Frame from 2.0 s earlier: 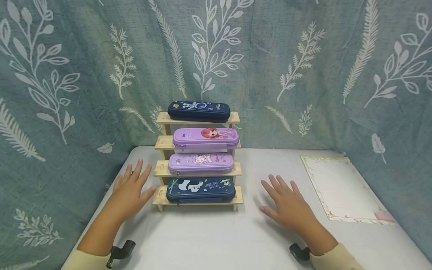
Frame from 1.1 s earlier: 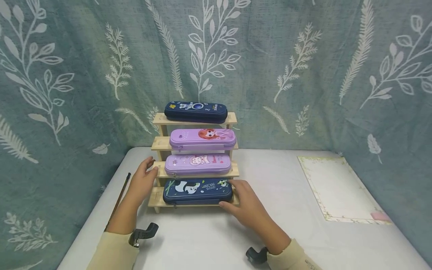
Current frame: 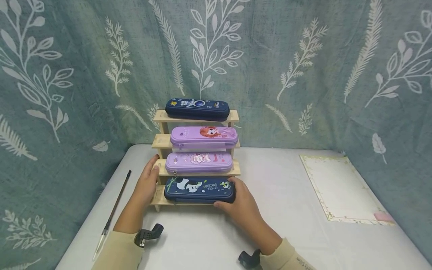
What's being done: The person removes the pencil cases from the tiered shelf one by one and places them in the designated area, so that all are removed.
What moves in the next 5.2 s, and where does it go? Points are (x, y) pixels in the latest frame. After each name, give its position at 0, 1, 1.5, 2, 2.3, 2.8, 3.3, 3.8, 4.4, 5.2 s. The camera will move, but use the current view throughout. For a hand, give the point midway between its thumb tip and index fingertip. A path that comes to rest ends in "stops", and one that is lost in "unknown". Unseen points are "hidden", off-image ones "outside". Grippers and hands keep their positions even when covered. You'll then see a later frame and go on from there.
navy panda pencil case: (200, 190) (217, 194) (244, 198) (265, 191) (274, 186) (277, 163) (276, 153) (271, 162) stops
right hand: (227, 188) (243, 187) (269, 192) (289, 186) (297, 181) (298, 160) (295, 151) (288, 160) (290, 160) (294, 160)

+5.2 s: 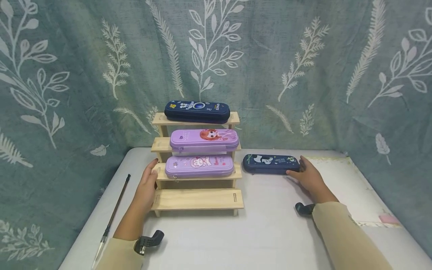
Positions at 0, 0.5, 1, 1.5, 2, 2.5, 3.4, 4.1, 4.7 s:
lilac bunny pencil case: (200, 166) (200, 166) (200, 166) (200, 166) (200, 165) (200, 166) (201, 167) (213, 173) (228, 172)
right hand: (296, 161) (284, 158) (252, 165) (234, 164) (227, 164) (226, 165) (228, 165) (239, 169) (254, 169)

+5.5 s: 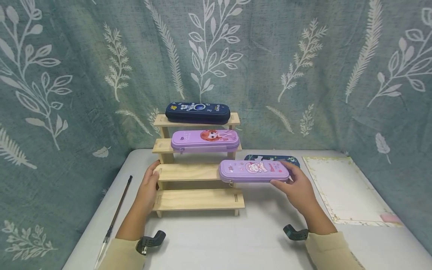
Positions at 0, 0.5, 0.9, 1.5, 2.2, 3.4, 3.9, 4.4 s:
lilac bunny pencil case: (254, 171) (270, 168) (274, 171) (275, 178) stops
right hand: (279, 169) (295, 167) (297, 170) (297, 174) stops

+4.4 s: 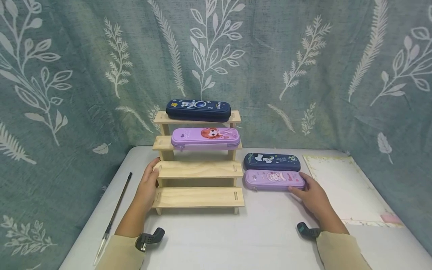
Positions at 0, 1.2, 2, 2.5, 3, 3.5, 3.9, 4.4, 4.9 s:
lilac bunny pencil case: (275, 179) (276, 181) (261, 177) stops
right hand: (296, 177) (297, 177) (285, 167) (256, 150) (237, 134) (230, 134) stops

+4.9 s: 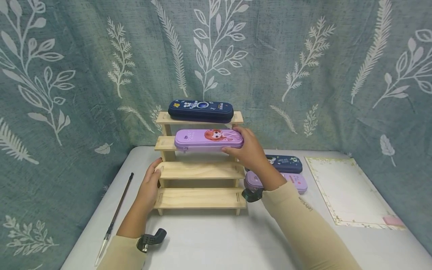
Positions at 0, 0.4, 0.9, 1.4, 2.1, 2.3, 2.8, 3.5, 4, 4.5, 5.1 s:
purple pencil case with red-haired girl: (209, 140) (213, 142) (221, 150) (231, 159) (260, 167) (272, 168) (294, 178) (288, 197) stops
right hand: (232, 138) (237, 141) (245, 149) (255, 158) (283, 167) (295, 168) (316, 177) (306, 194) (302, 197) stops

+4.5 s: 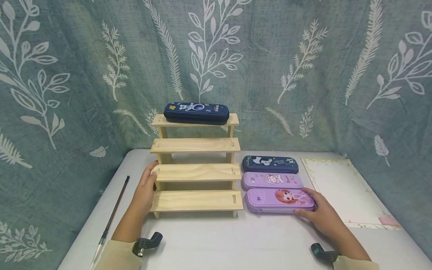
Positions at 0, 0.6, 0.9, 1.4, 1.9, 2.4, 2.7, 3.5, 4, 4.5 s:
purple pencil case with red-haired girl: (280, 200) (280, 201) (279, 202) (270, 200) stops
right hand: (299, 196) (299, 198) (299, 197) (303, 191) (288, 169) (260, 150) (248, 139) (222, 112) (216, 109) (215, 113)

